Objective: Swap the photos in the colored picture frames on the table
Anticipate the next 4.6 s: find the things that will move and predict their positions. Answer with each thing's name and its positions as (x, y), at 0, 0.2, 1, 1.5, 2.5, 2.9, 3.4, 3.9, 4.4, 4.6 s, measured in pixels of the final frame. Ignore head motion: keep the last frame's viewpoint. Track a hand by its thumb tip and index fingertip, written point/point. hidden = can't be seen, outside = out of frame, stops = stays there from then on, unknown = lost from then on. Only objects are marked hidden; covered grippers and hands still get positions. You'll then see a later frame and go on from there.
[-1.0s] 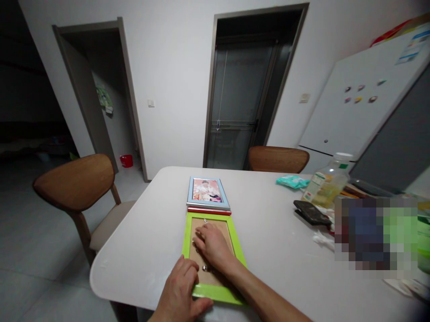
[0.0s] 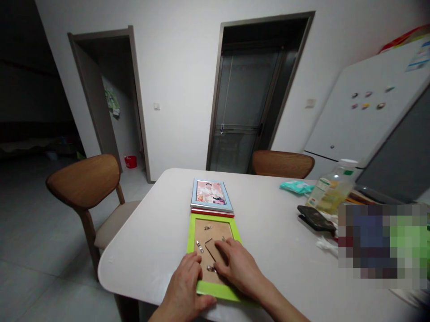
green picture frame: (216, 251) (219, 252) (220, 252) (231, 255) (234, 259) stops
brown backing board with stand (green frame): (215, 250) (216, 249) (166, 242) (164, 246) stops
photo of girl in gown with beige paper back: hidden hidden (219, 251) (226, 252) (197, 253) (198, 252) (209, 242) (241, 258) (234, 253) (231, 255)
left hand: (210, 302)/(206, 283) (209, 290)/(204, 260) (162, 243)/(163, 244) (214, 272)/(208, 239) (173, 267)/(176, 251) (196, 292)/(209, 258) (200, 248)/(195, 230) (212, 277)/(213, 253) (221, 295)/(224, 274) (209, 293)/(216, 267)
right hand: (218, 263)/(214, 247) (222, 258)/(216, 243) (242, 251)/(241, 231) (248, 244)/(249, 228) (255, 249)/(254, 238) (212, 245)/(209, 231) (226, 234)/(228, 226) (251, 247)/(240, 229) (243, 238)/(240, 235) (243, 240)/(243, 235)

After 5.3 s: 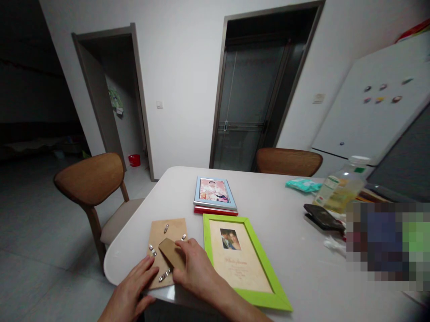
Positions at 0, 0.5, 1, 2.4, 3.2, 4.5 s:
green picture frame: (237, 255) (237, 255) (237, 255) (221, 248) stops
brown backing board with stand (green frame): (169, 250) (215, 227) (236, 252) (222, 247) (223, 248) (223, 250)
left hand: (152, 290)/(159, 267) (205, 260)/(219, 236) (237, 295)/(234, 255) (205, 297)/(209, 284) (204, 297)/(209, 282) (204, 296)/(210, 277)
right hand: (179, 271)/(174, 244) (254, 263)/(243, 238) (267, 272)/(253, 257) (234, 276)/(221, 272) (220, 243)/(216, 247) (222, 221)/(220, 224)

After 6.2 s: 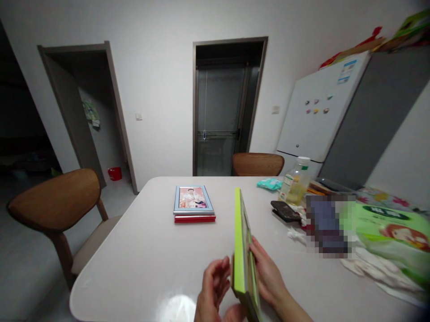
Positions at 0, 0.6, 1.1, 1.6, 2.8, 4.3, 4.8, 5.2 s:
green picture frame: (243, 250) (271, 251) stops
light blue picture frame: (193, 199) (193, 199) (191, 199) (183, 221) (197, 264) (192, 263) stops
pink portrait photo with beige paper back: (193, 198) (193, 198) (192, 198) (184, 219) hidden hidden hidden hidden
left hand: (243, 303)/(223, 258) (251, 286)/(259, 262) (197, 241)/(192, 234) unknown
right hand: (247, 244)/(245, 235) (283, 235)/(282, 230) (203, 218)/(201, 212) (188, 247)/(186, 234) (213, 253)/(208, 253) (174, 258)/(174, 263) (187, 235)/(187, 238) (187, 239)/(187, 236)

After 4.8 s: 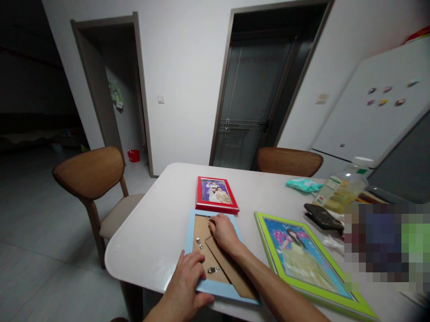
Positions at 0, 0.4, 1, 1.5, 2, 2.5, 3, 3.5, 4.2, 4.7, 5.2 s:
light blue picture frame: (218, 251) (218, 252) (228, 262) (225, 252) (231, 251) (235, 258) (229, 254) stops
brown backing board with stand (blue frame): (216, 250) (217, 250) (216, 242) (171, 243) (163, 244) (163, 244) (163, 244) (163, 244) (163, 244) (166, 244) (162, 247)
pink portrait photo with beige paper back: hidden hidden hidden (223, 251) (224, 244) (187, 251) (194, 255) (206, 234) (229, 249) (221, 248) (227, 251)
left hand: (211, 303)/(208, 283) (211, 301)/(208, 282) (203, 249)/(198, 237) (160, 239)/(159, 237) (242, 283)/(241, 244) (169, 252)/(166, 238) (189, 298)/(199, 262) (189, 239)/(194, 231) (215, 302)/(222, 272) (168, 289)/(172, 256) (150, 280)/(149, 255)
right hand: (210, 222)/(209, 225) (210, 226)/(209, 223) (223, 250)/(217, 238) (244, 246)/(243, 230) (244, 233)/(246, 216) (251, 245)/(249, 232) (227, 251)/(222, 237) (218, 235)/(213, 226) (242, 238)/(236, 226) (220, 248)/(218, 234) (176, 276)/(169, 246)

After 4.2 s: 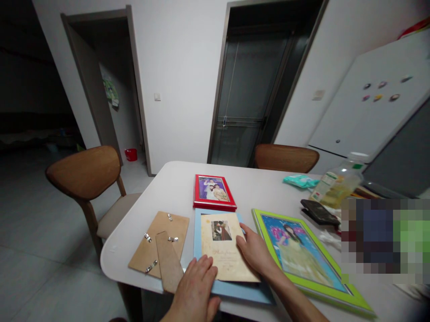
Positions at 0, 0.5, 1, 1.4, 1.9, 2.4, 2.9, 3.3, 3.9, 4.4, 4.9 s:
light blue picture frame: (225, 250) (225, 250) (225, 250) (225, 250) (222, 243) (221, 242) (222, 244) (221, 241) (218, 247) stops
brown backing board with stand (blue frame): (162, 243) (162, 244) (158, 246) (220, 247) stops
left hand: (212, 300)/(219, 270) (165, 288)/(169, 255) (146, 280)/(145, 255) (210, 280)/(209, 258) (221, 289)/(216, 264) (217, 294)/(214, 275) (213, 295)/(212, 277) (214, 292)/(212, 274) (212, 295)/(212, 273) (209, 294)/(211, 273) (209, 296)/(212, 265)
right hand: (239, 235)/(233, 223) (217, 245)/(215, 232) (172, 276)/(165, 245) (246, 270)/(231, 254) (238, 267)/(227, 253) (230, 285)/(219, 275) (227, 233)/(224, 234) (234, 234)/(232, 238) (203, 237)/(201, 243) (206, 228)/(206, 232) (211, 214)/(213, 214)

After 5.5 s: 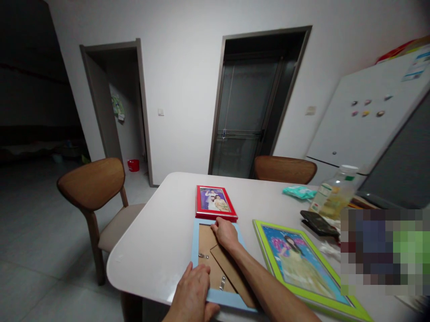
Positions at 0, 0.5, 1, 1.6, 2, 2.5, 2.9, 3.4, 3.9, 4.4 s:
light blue picture frame: (220, 259) (232, 240) (298, 248) (304, 255) (303, 259) stops
brown backing board with stand (blue frame): (219, 258) (230, 240) hidden hidden hidden hidden hidden hidden hidden hidden
pink portrait photo with beige paper back: hidden hidden (298, 247) (302, 255) stops
red picture frame with purple photo: (214, 201) (214, 201) (214, 201) (214, 201) (214, 202) (206, 229) (222, 260) (219, 266) (217, 260) (216, 259)
left hand: (212, 310)/(214, 273) (227, 285)/(222, 281) (276, 271)/(262, 247) (243, 264)/(236, 245) (213, 242)/(208, 238) (208, 245)/(204, 235) (230, 306)/(241, 284) (231, 313)/(241, 302) (215, 312)/(211, 288) (211, 313)/(210, 292)
right hand: (212, 224)/(214, 226) (244, 240)/(234, 238) (311, 244)/(305, 232) (274, 229)/(272, 220) (216, 216)/(212, 214) (222, 236)/(218, 220) (239, 244)/(232, 229) (242, 261)/(236, 246) (232, 249)/(227, 249) (217, 284)/(211, 287)

